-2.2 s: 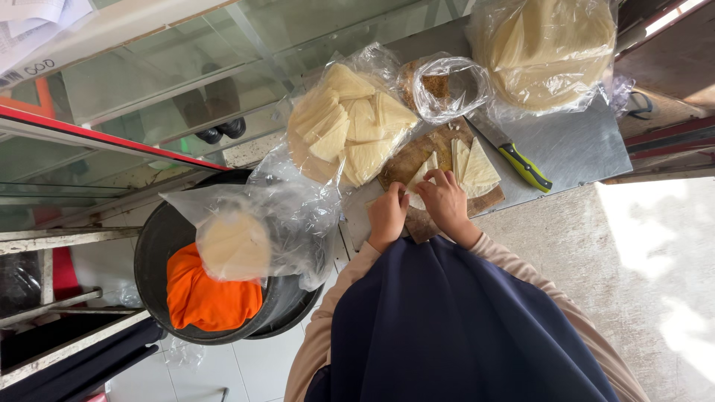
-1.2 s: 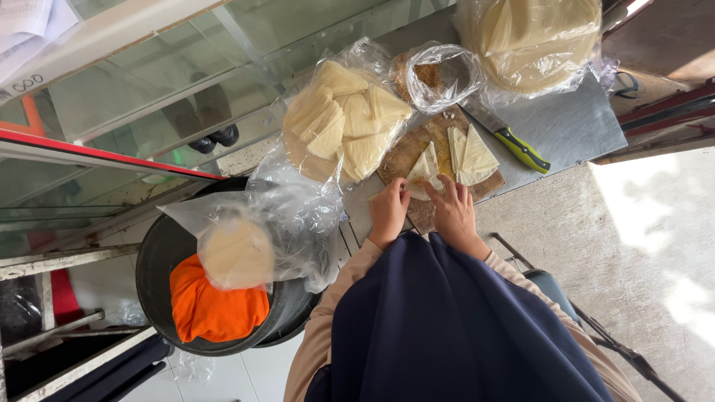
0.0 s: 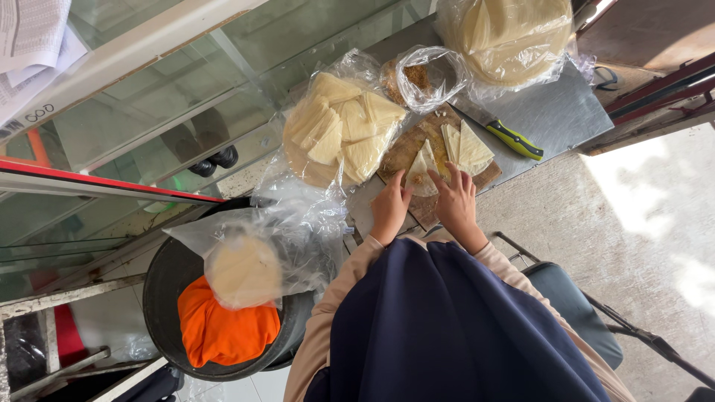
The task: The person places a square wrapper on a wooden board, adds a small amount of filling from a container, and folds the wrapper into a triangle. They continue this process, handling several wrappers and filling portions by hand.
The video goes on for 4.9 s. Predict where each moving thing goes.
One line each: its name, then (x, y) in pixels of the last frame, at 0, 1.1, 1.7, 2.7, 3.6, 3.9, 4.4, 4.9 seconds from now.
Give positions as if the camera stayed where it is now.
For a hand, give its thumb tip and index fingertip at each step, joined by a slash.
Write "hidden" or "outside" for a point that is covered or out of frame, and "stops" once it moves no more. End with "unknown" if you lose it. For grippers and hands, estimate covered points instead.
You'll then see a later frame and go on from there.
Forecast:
left hand: (411, 188)/(403, 172) (402, 186)/(396, 186) (365, 173)/(363, 169) (387, 197)/(380, 181) (415, 184)/(408, 179) (416, 184)/(411, 178) (411, 190)/(405, 181) (412, 195)/(404, 190)
right hand: (443, 195)/(429, 171) (424, 176)/(424, 169) (424, 172)/(426, 170) (434, 166)/(429, 160) (441, 175)/(421, 167) (440, 182)/(432, 170) (442, 192)/(443, 180) (444, 99)/(441, 93)

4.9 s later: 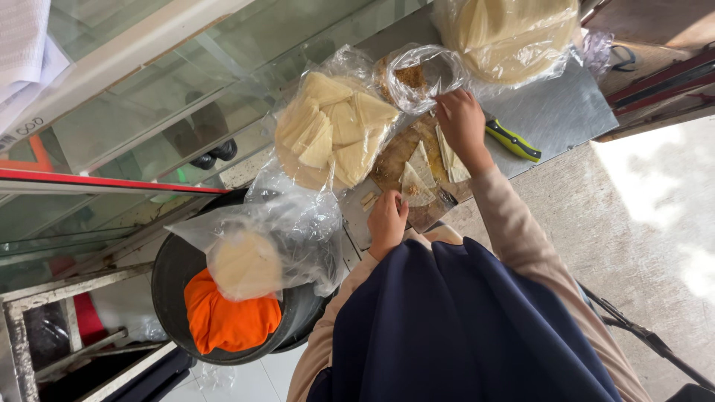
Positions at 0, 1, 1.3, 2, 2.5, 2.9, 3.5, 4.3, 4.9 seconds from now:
right hand: (440, 106)/(437, 100) (427, 136)/(424, 139) (419, 192)/(421, 188) (426, 190)/(424, 186) (434, 197)/(436, 183) (433, 198)/(436, 182) (432, 202)/(440, 186) (435, 201)/(414, 187) (439, 200)/(420, 180)

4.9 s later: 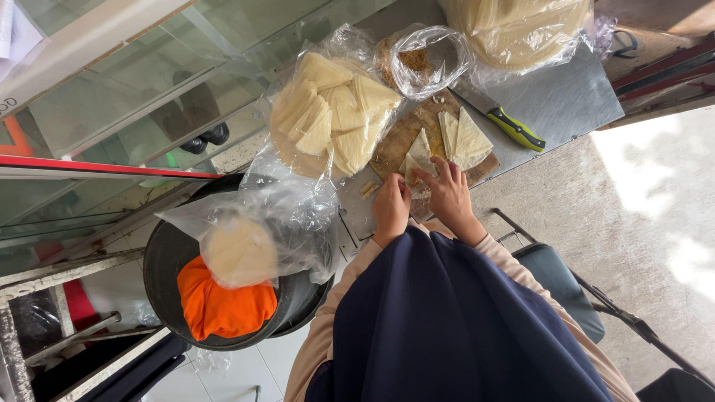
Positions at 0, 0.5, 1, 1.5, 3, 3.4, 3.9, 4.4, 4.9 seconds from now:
left hand: (407, 187)/(401, 182) (411, 190)/(402, 183) (413, 191)/(404, 182) (412, 192)/(403, 183) (417, 196)/(419, 189) (418, 200)/(416, 188) (418, 190)/(413, 189) (419, 192)/(414, 184) (416, 185)/(412, 184)
right hand: (437, 189)/(417, 169) (447, 204)/(428, 193) (444, 195)/(431, 187) (439, 195)/(426, 183) (430, 199)/(424, 183) (430, 195)/(425, 187) (425, 187)/(425, 180) stops

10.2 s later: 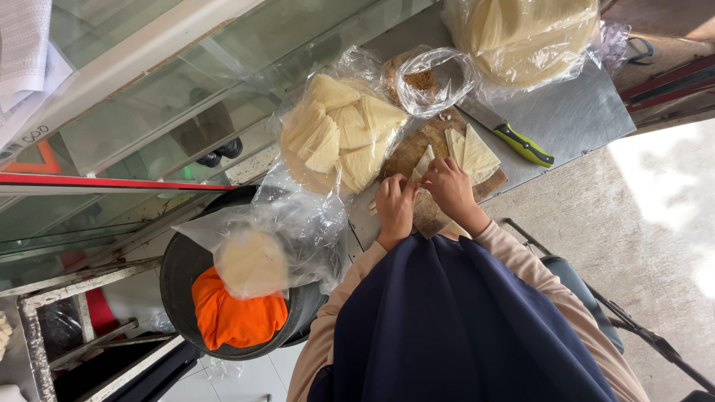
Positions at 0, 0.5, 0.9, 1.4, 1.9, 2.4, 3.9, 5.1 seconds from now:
triangular pastry wrapper: (414, 181) (416, 178) (416, 177) (416, 172) (416, 169) (413, 168) (412, 168) (389, 215)
left hand: (418, 191)/(414, 184) (419, 187)/(415, 180) (418, 184)/(417, 178) (418, 179)/(415, 175) (416, 178)/(413, 171) (415, 175)/(414, 167) (413, 172)/(411, 163) (386, 220)/(386, 212)
right hand: (421, 186)/(424, 181) (424, 182)/(422, 181) (424, 182)/(422, 178) (422, 175)/(421, 174) (421, 173)/(421, 173) (421, 168)/(420, 168) (416, 162)/(420, 156) (446, 178)/(433, 171)

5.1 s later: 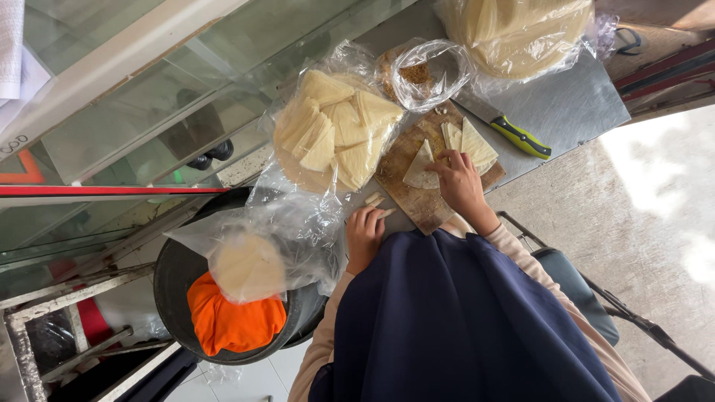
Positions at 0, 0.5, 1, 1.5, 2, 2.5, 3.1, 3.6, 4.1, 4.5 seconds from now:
left hand: (381, 219)/(381, 211) (385, 220)/(382, 211) (404, 198)/(401, 181) (400, 194)/(391, 176) (396, 183)/(390, 172) (393, 176)/(391, 178) (406, 188)/(400, 184) (405, 194)/(403, 186) stops
right hand: (440, 174)/(427, 168) (424, 194)/(429, 166) (419, 198)/(425, 170) (415, 198)/(423, 169) (439, 113)/(435, 106) (414, 61)/(411, 61) (413, 68)/(419, 66) (419, 164)/(420, 159) (423, 179)/(420, 175) (423, 177)/(426, 174)

